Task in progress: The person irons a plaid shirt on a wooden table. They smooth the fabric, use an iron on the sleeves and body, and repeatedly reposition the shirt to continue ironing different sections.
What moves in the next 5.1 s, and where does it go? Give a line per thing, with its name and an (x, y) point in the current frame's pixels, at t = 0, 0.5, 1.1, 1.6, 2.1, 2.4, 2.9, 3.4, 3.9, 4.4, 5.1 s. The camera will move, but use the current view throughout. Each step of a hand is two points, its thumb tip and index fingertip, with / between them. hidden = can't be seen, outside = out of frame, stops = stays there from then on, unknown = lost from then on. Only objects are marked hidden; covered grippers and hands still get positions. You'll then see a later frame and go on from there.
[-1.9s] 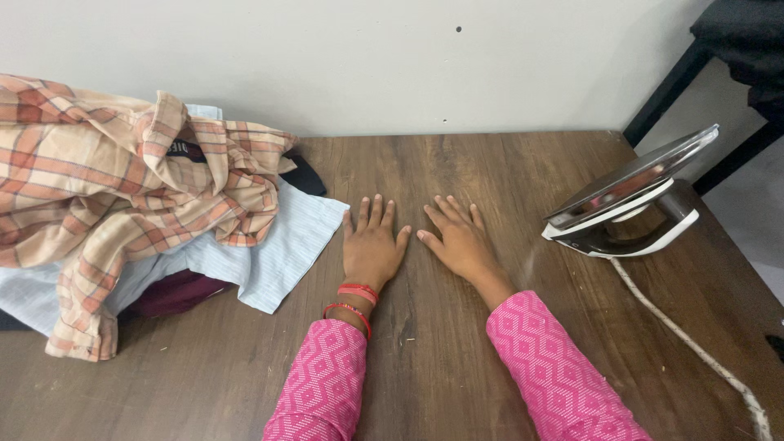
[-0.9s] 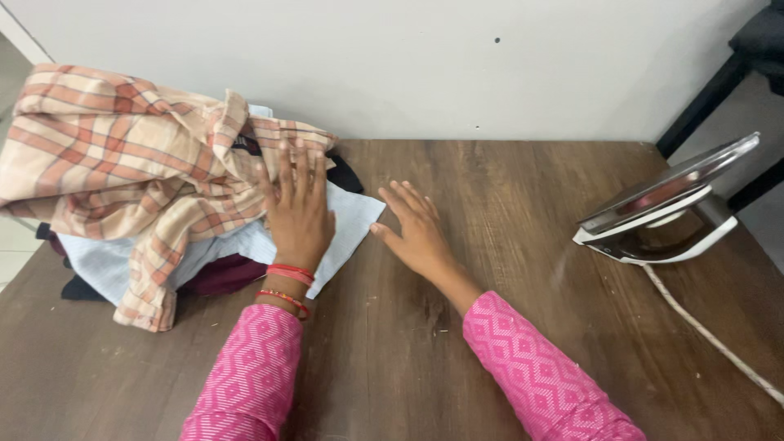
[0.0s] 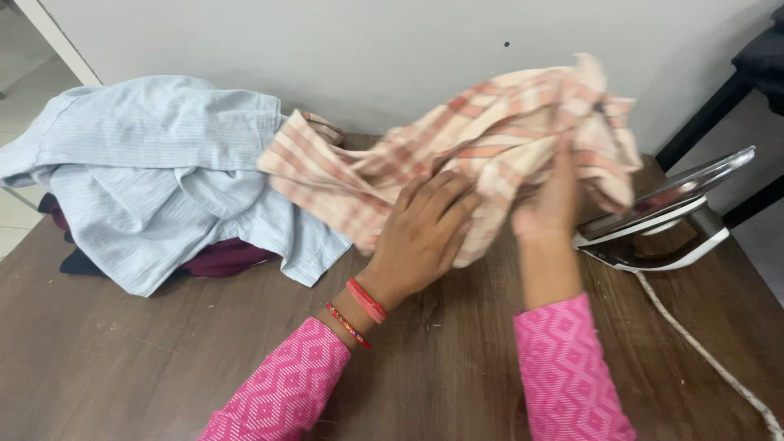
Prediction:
peach plaid shirt: (490, 153) (604, 141) (485, 188) (501, 196) (492, 225) (502, 222) (453, 182) (433, 227) (430, 201) (450, 219) (434, 180)
light blue striped shirt: (165, 178) (167, 170) (205, 174) stops
left hand: (467, 227)/(474, 198) (314, 202)/(314, 182) (388, 188)/(378, 177) (439, 193)/(428, 178) (422, 185)/(428, 157) (442, 186)/(437, 210) (334, 93)/(404, 91) (352, 208)/(361, 204) (378, 196)/(390, 200) (386, 198)/(405, 201) (431, 224)/(433, 217)
right hand: (567, 143)/(550, 128) (650, 121)/(641, 107) (501, 182)/(511, 176) (537, 154)/(540, 157) (577, 162)/(568, 164) (594, 156)/(575, 181) (495, 194)/(484, 201) (478, 225)/(508, 190) (534, 145)/(566, 97) (494, 239)/(498, 235) (499, 269)/(493, 233)

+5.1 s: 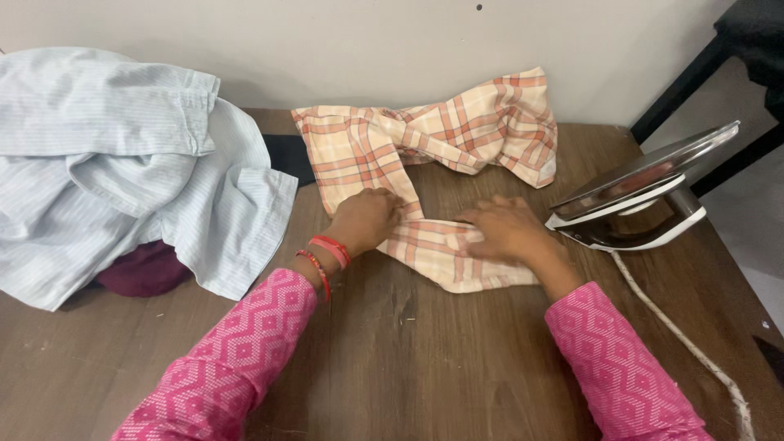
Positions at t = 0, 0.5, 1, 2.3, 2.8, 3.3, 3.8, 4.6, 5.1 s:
peach plaid shirt: (392, 165) (400, 187) (404, 184) (384, 175) (379, 172) (381, 172) (379, 175) (406, 201) (412, 196)
black and white clothes iron: (637, 202) (637, 202) (638, 206) (483, 273) (483, 273) (505, 267) (538, 271) (560, 272) (488, 263)
left hand: (396, 211)/(399, 204) (386, 198)/(376, 177) (490, 296)/(485, 258) (410, 239)/(410, 208) (394, 233)/(395, 200) (392, 230)/(393, 201) (390, 229)/(391, 199) (529, 345)/(525, 350) (402, 239)/(402, 210)
right hand: (466, 255)/(460, 218) (511, 303)/(523, 282) (644, 198)/(652, 202) (470, 241)/(469, 209) (474, 246)/(470, 215) (494, 238)/(494, 206) (527, 235)/(533, 205) (556, 244)/(554, 194) (482, 235)/(490, 202)

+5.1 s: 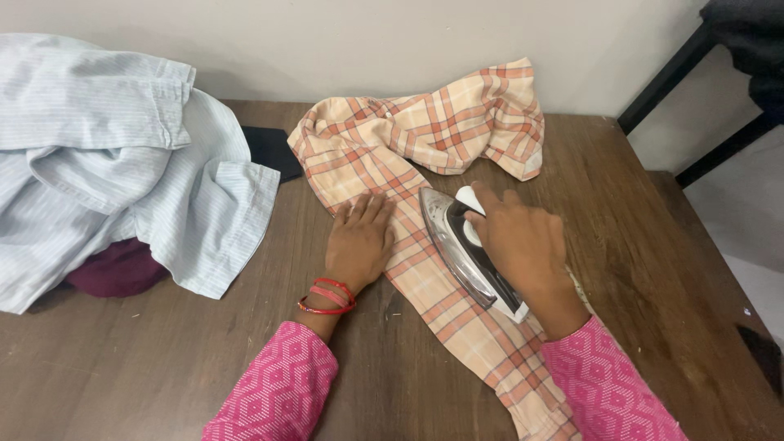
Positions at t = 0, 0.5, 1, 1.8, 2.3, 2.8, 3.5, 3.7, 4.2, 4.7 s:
peach plaid shirt: (398, 184) (386, 176) (387, 181) (391, 193) (406, 209) (400, 241) (406, 208) (400, 197) (405, 175) (403, 179)
black and white clothes iron: (472, 251) (442, 239) (467, 236) (498, 235) (544, 230) (494, 263) (437, 272) (437, 252) (388, 257) (383, 270)
left hand: (388, 228)/(388, 199) (367, 219)/(368, 189) (368, 215)/(364, 187) (368, 231)/(360, 198) (514, 339)/(508, 284) (394, 342)/(385, 288) (373, 211)/(389, 202) (371, 211)/(390, 195) (373, 185)/(389, 202) (375, 211)/(388, 204)
right hand: (469, 223)/(477, 189) (438, 215)/(437, 181) (463, 205)/(463, 177) (491, 199)/(502, 177) (543, 195)/(552, 163) (481, 234)/(481, 204) (434, 257)/(424, 222) (434, 232)/(429, 199) (379, 236)/(370, 202) (372, 261)/(361, 225)

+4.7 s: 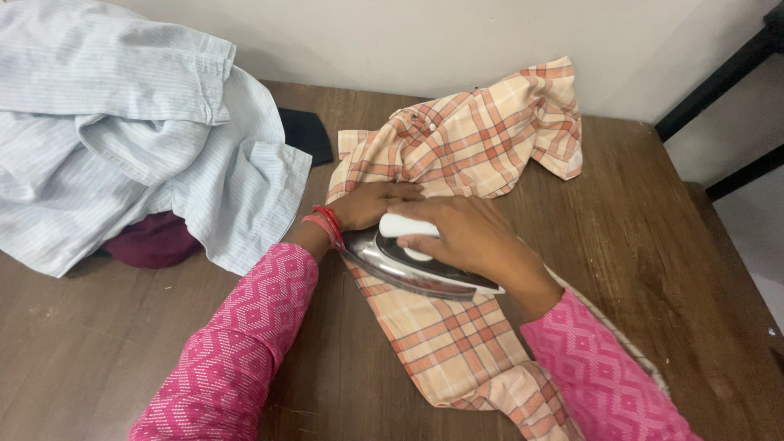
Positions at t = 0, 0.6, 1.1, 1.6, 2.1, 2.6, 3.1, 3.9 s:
peach plaid shirt: (435, 172) (433, 208) (427, 177) (417, 187) (406, 194) (388, 167) (407, 155) (392, 180)
black and white clothes iron: (414, 260) (468, 290) (456, 261) (495, 266) (483, 305) (468, 277) (500, 273) (499, 343)
left hand: (404, 202)/(417, 195) (417, 227)/(424, 193) (428, 218)/(444, 204) (413, 204)/(418, 175) (398, 192)/(401, 167) (431, 220)/(431, 188) (431, 202)/(429, 170) (451, 246)/(452, 207)
right hand: (405, 250)/(395, 213) (468, 280)/(450, 243) (455, 252)/(435, 218) (492, 249)/(482, 216) (486, 302)/(462, 263) (468, 267)/(448, 229) (490, 247)/(486, 218) (501, 341)/(482, 295)

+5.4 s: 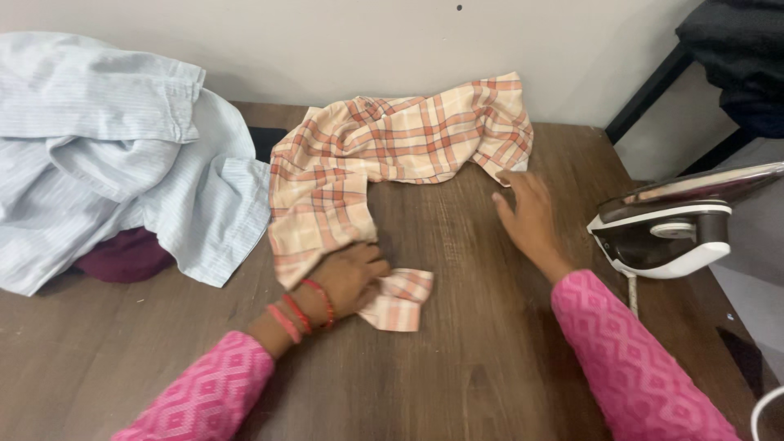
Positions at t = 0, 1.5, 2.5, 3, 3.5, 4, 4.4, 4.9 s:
peach plaid shirt: (355, 172) (468, 247) (414, 287) (406, 282) (398, 282) (385, 271) (375, 270) (389, 271)
left hand: (375, 286)/(379, 275) (213, 156)/(213, 133) (330, 334)/(343, 301) (381, 333)/(385, 318) (340, 292)/(359, 262) (391, 226)/(386, 213) (363, 245)/(365, 200) (401, 268)/(406, 228)

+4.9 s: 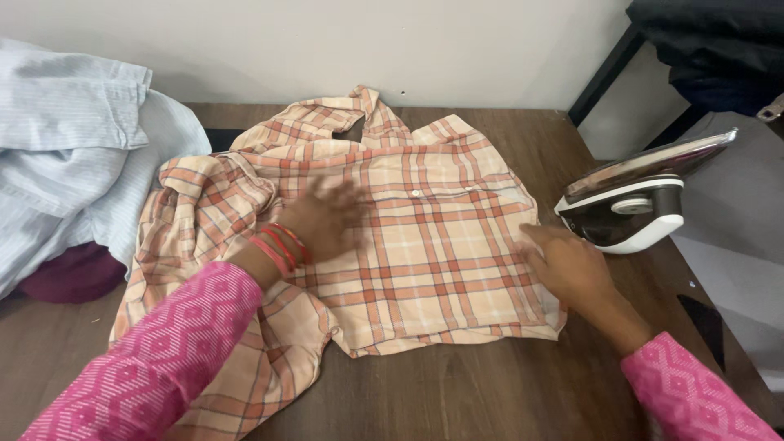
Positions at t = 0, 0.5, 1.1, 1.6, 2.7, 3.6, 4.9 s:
peach plaid shirt: (361, 257) (350, 259) (344, 259) (343, 260) (346, 257) (341, 258) (336, 259)
black and white clothes iron: (631, 202) (631, 202) (631, 202) (631, 202) (613, 226) (539, 280) (476, 236)
left hand: (373, 252)/(376, 212) (465, 395)/(483, 356) (477, 275)/(473, 236) (479, 273)/(473, 236) (498, 274)/(495, 241) (463, 249)/(460, 219) (431, 234)/(428, 201)
right hand: (524, 244)/(525, 230) (514, 213)/(517, 210) (490, 236)/(499, 229) (538, 209)/(539, 184) (631, 212)/(626, 213) (559, 242)/(547, 246) (480, 198)/(471, 201)

